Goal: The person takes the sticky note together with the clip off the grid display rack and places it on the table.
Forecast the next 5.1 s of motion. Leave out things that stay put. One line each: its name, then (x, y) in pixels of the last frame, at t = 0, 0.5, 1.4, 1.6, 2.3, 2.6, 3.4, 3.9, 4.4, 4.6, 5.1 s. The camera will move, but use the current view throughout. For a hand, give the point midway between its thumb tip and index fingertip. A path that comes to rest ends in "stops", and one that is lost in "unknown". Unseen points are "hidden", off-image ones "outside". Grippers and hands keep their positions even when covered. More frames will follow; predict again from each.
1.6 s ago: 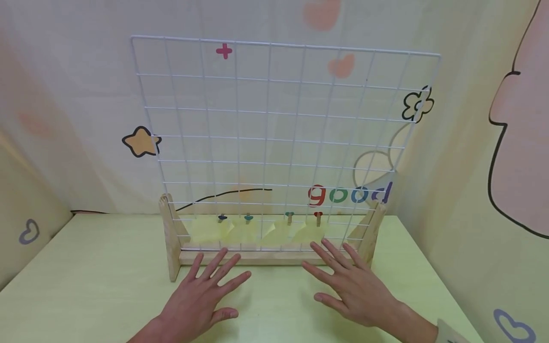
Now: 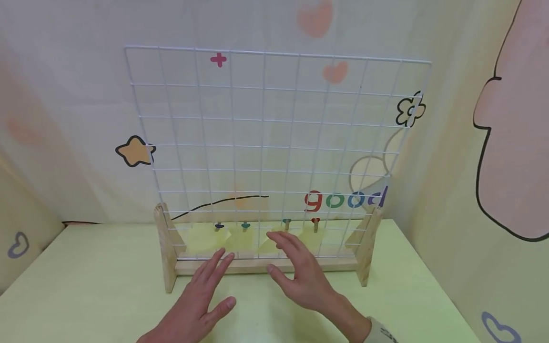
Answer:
yellow sticky note: (206, 237) (206, 237) (206, 237) (206, 237) (206, 237) (206, 237) (206, 237) (204, 232) (205, 233) (204, 236) (201, 248)
dark blue heart clip: (219, 226) (219, 226) (219, 226) (219, 226) (219, 226) (218, 225) (218, 224) (220, 222) (225, 218) (230, 220) (256, 232)
left hand: (239, 268) (225, 255) (208, 239) (205, 236) (204, 231) (203, 232) (207, 236) (205, 234) (202, 233) (200, 236) (199, 247)
right hand: (270, 245) (255, 239) (237, 226) (234, 225) (225, 219) (223, 220) (223, 219) (225, 216) (230, 214) (234, 216) (259, 226)

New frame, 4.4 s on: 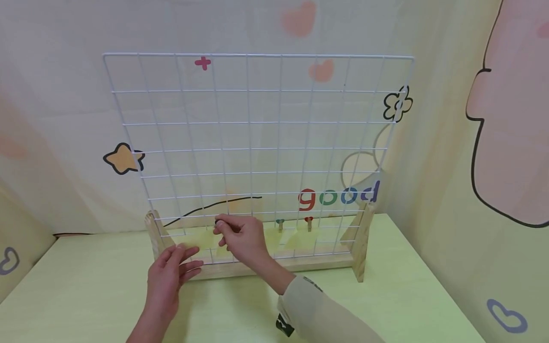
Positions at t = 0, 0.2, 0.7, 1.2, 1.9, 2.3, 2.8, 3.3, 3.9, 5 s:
yellow sticky note: (197, 239) (196, 243) (193, 255) (196, 272) (200, 291) (205, 302) (208, 309) (211, 312) stops
dark blue heart clip: (217, 223) (222, 225) (250, 235) (277, 254) (303, 277) (312, 287) (320, 290) (321, 292) stops
left hand: (195, 240) (193, 242) (193, 254) (193, 268) (197, 289) (199, 299) (202, 301) (205, 303) (201, 297) (207, 265)
right hand: (222, 218) (227, 220) (252, 229) (278, 245) (302, 267) (311, 277) (318, 279) (319, 281) (319, 281) (295, 260)

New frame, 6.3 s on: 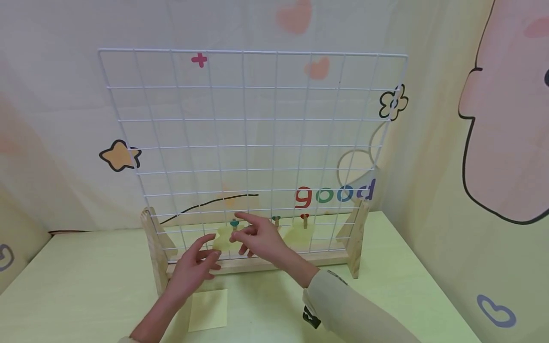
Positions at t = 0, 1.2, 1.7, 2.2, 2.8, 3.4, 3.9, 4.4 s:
yellow sticky note: (226, 238) (226, 240) (226, 241) (226, 241) (228, 246) (235, 263) (244, 279) (247, 291)
teal heart clip: (234, 224) (234, 222) (233, 222) (234, 221) (240, 219) (278, 232) (301, 247) (311, 266)
left hand: (225, 237) (227, 237) (226, 237) (225, 239) (222, 244) (228, 258) (235, 274) (238, 286)
right hand: (238, 220) (237, 218) (236, 217) (236, 216) (243, 214) (278, 225) (299, 239) (307, 256)

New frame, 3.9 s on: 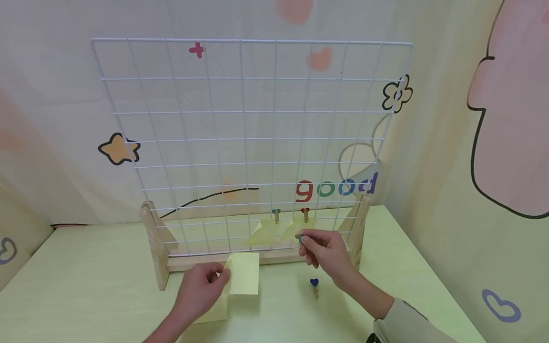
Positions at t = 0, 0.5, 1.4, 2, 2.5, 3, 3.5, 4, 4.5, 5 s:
yellow sticky note: (244, 273) (248, 285) (252, 293) (256, 296) stops
teal heart clip: (301, 242) (312, 260) (323, 277) (326, 280) (327, 283) stops
left hand: (235, 268) (238, 280) (242, 291) (246, 286) (245, 283) (245, 267) (248, 248) (254, 237) (256, 234) (256, 233)
right hand: (299, 234) (308, 250) (321, 266) (324, 268) (325, 269) (320, 255) (304, 237) (288, 220) (278, 210) (277, 211)

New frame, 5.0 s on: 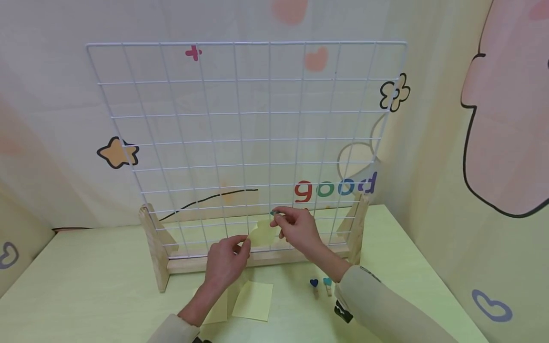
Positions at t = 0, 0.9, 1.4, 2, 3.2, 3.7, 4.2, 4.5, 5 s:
yellow sticky note: (263, 234) (263, 237) (269, 249) (285, 275) (295, 294) (299, 297) stops
green heart clip: (274, 213) (277, 212) (285, 213) (315, 234) (339, 278) stops
left hand: (255, 234) (253, 239) (259, 252) (274, 276) (284, 297) (282, 292) (280, 285) (281, 277) (280, 249)
right hand: (276, 211) (277, 209) (286, 210) (315, 229) (337, 268) (337, 267) (337, 266) (334, 259) (320, 231)

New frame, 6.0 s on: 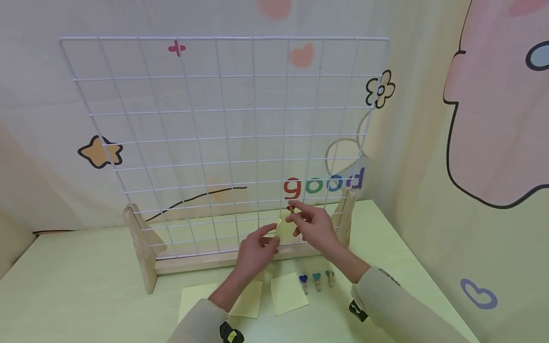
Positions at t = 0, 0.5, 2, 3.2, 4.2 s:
yellow sticky note: (286, 231) (286, 233) (285, 232) (246, 253) (194, 273)
red heart clip: (292, 209) (293, 211) (296, 210) (326, 238) (337, 260)
left hand: (280, 227) (279, 230) (274, 231) (236, 250) (188, 267)
right hand: (292, 206) (292, 210) (296, 205) (325, 231) (331, 250)

